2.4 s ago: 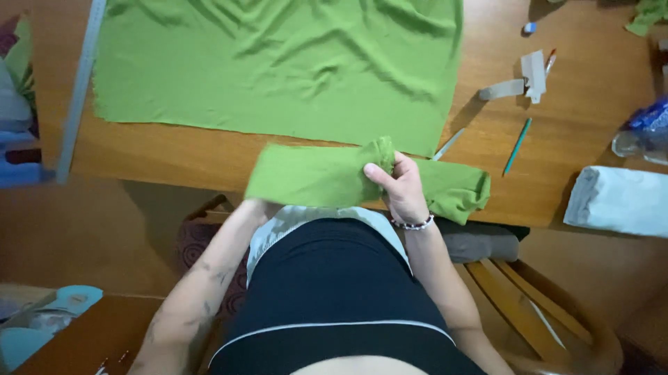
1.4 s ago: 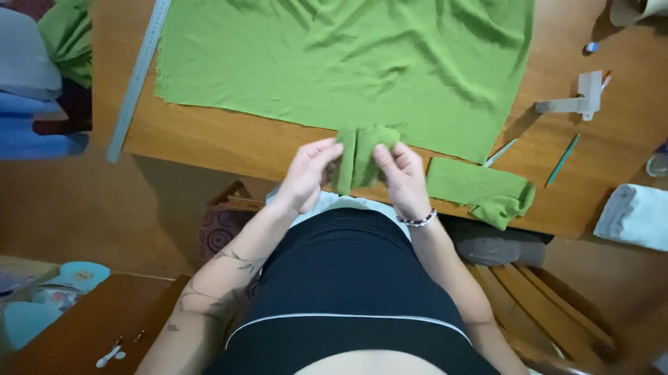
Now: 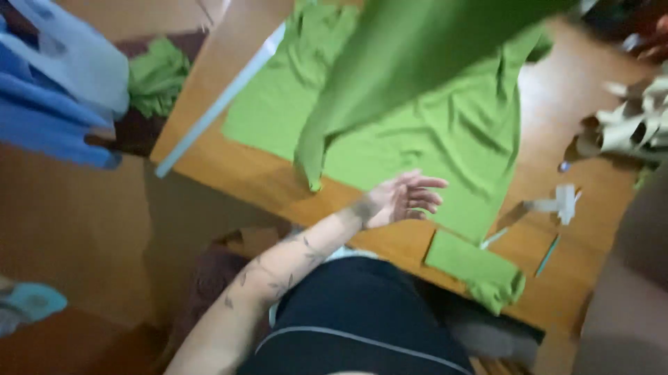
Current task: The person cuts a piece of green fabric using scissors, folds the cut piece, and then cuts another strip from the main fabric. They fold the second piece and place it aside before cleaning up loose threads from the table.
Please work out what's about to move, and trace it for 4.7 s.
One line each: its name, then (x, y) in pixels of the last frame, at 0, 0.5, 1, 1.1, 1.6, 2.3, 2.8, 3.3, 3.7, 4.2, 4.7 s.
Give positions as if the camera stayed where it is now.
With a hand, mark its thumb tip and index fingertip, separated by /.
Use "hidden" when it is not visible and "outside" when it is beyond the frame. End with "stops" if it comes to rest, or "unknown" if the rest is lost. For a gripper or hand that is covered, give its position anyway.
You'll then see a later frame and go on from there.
long green fabric strip: hidden (544, 55) (493, 157) (467, 174) (378, 174) (383, 173) (381, 175) (380, 174) (376, 176) stops
left hand: (414, 167)/(442, 178) (373, 127)/(399, 118) (302, 94)/(308, 95) (293, 99)/(286, 110) (257, 117)/(264, 116) (263, 116)/(272, 115) (266, 118)/(274, 116) (266, 120)/(274, 119) (264, 126)/(273, 125) (269, 122)/(275, 121) (269, 122)/(274, 121)

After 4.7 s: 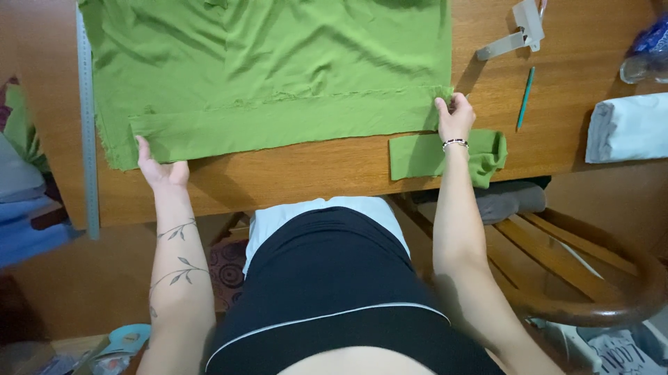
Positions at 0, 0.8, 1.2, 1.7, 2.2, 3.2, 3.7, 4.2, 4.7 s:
long green fabric strip: (292, 122) (279, 124) (263, 125) (262, 125) (260, 129) (258, 125) (265, 122) (271, 125) (285, 125)
left hand: (139, 137)/(149, 130) (127, 139)/(139, 133) (114, 134)/(122, 166) (109, 146)/(121, 170) (92, 151)/(82, 144) (111, 150)/(100, 144) (120, 153)/(110, 143) (156, 136)/(113, 124) (200, 136)/(163, 118)
right hand: (437, 100)/(444, 100) (381, 118)/(385, 110) (339, 131)/(340, 128) (332, 134)/(332, 134) (331, 135)/(333, 134) (326, 141)/(327, 141) (328, 142)/(329, 141) (335, 142)/(339, 142) (407, 160)/(415, 147)

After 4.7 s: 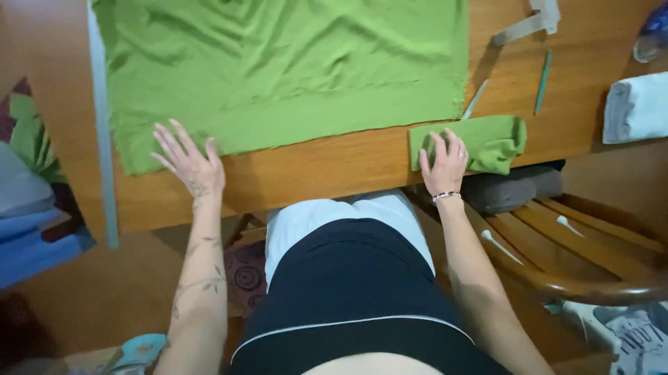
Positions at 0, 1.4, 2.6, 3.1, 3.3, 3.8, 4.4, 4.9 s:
metal scissors: (472, 105) (477, 91) (455, 104) (478, 100) (515, 79) (501, 82) (494, 83) (494, 83)
left hand: (214, 136)/(176, 120) (520, 79)/(500, 83) (456, 95)/(455, 97) (489, 85)/(486, 89) (499, 109)/(495, 109) (437, 134)/(437, 130) (430, 137)/(431, 132) (399, 153)/(402, 147)
right hand: (422, 150)/(431, 137) (488, 97)/(493, 86) (495, 103)/(491, 95) (508, 103)/(506, 94) (529, 99)/(541, 87) (520, 94)/(536, 80) (510, 95)/(526, 84) (512, 96)/(526, 83)

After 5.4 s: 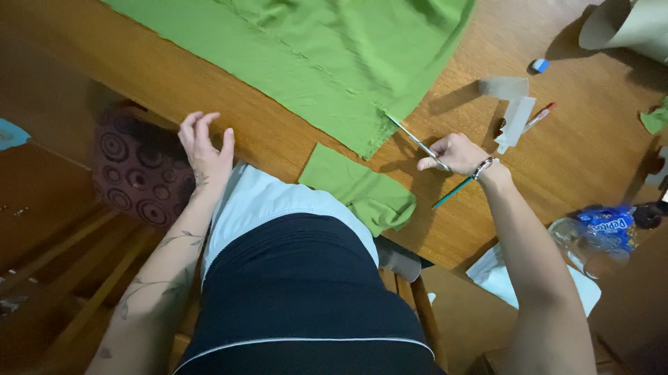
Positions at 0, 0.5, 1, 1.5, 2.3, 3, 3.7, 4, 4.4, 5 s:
metal scissors: (420, 145) (419, 145) (413, 138) (413, 138) (406, 130) (398, 124) (390, 116) (386, 114) (383, 113) (378, 113)
left hand: (230, 132)/(217, 116) (227, 134)/(171, 105) (228, 132)/(170, 105) (227, 131)/(168, 105) (227, 130)/(168, 104) (227, 130)/(167, 105) (196, 62)/(154, 60) (183, 53)/(142, 52) (165, 36)/(124, 39) (163, 34)/(122, 38)
right hand: (417, 167)/(440, 167) (416, 170)/(437, 167) (410, 159)/(433, 160) (410, 161)/(434, 161) (405, 153)/(428, 154) (394, 146)/(420, 145) (384, 137)/(420, 132) (382, 136)/(417, 131) (381, 138)/(415, 133) (375, 136)/(408, 132)

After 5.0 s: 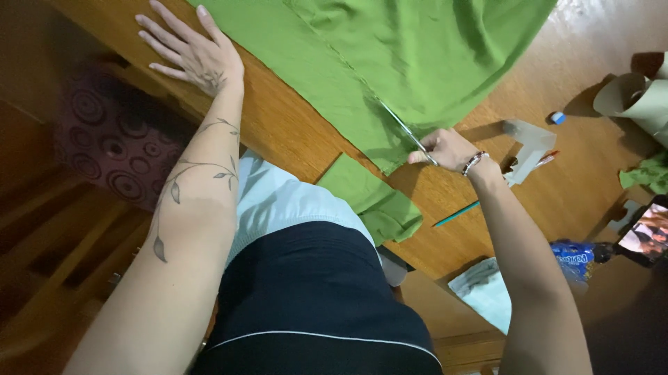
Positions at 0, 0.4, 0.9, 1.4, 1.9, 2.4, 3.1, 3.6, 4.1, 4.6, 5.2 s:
metal scissors: (411, 136) (407, 130) (407, 131) (401, 123) (400, 120) (394, 115) (385, 107) (382, 101) (379, 98) (374, 93) (370, 91)
left hand: (199, 9)/(150, 5) (199, 10)/(155, 7) (199, 12)/(158, 9) (201, 13)/(159, 12) (201, 14)/(158, 14) (201, 13)/(159, 12) (199, 8)/(149, 4) (198, 7)/(149, 4) (199, 8)/(149, 3) (199, 8)/(149, 4) (319, 77)/(253, 1)
right hand: (406, 159)/(435, 159) (403, 153)/(435, 152) (403, 155)/(432, 158) (396, 147)/(429, 147) (394, 146)/(428, 146) (388, 139)/(423, 137) (381, 133)/(417, 129) (378, 128)/(411, 125) (376, 125)/(410, 124) (369, 121)/(404, 121) (366, 118)/(391, 123)

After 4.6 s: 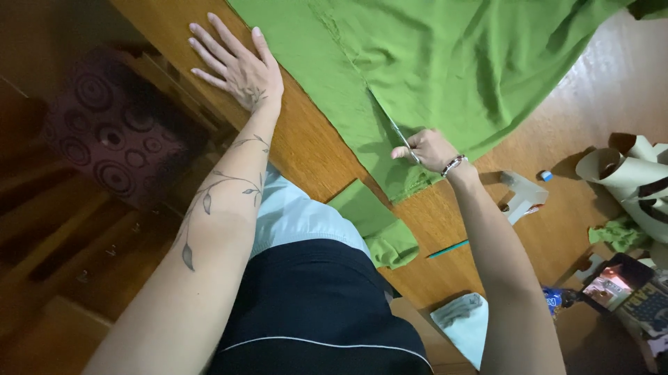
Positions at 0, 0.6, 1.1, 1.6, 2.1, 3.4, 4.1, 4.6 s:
metal scissors: (397, 130) (390, 126) (386, 124) (387, 121) (380, 112) (377, 107) (373, 101) (368, 93)
left hand: (253, 28)/(209, 16) (355, 110)/(311, 34) (349, 114)/(312, 31) (348, 114)/(311, 30) (347, 114)/(311, 31) (339, 116)/(309, 33) stops
right hand: (390, 154)/(420, 159) (383, 150)/(404, 157) (379, 146)/(402, 155) (379, 144)/(401, 152) (371, 134)/(394, 146) (363, 128)/(385, 138) (359, 122)/(382, 131) (355, 113)/(378, 124)

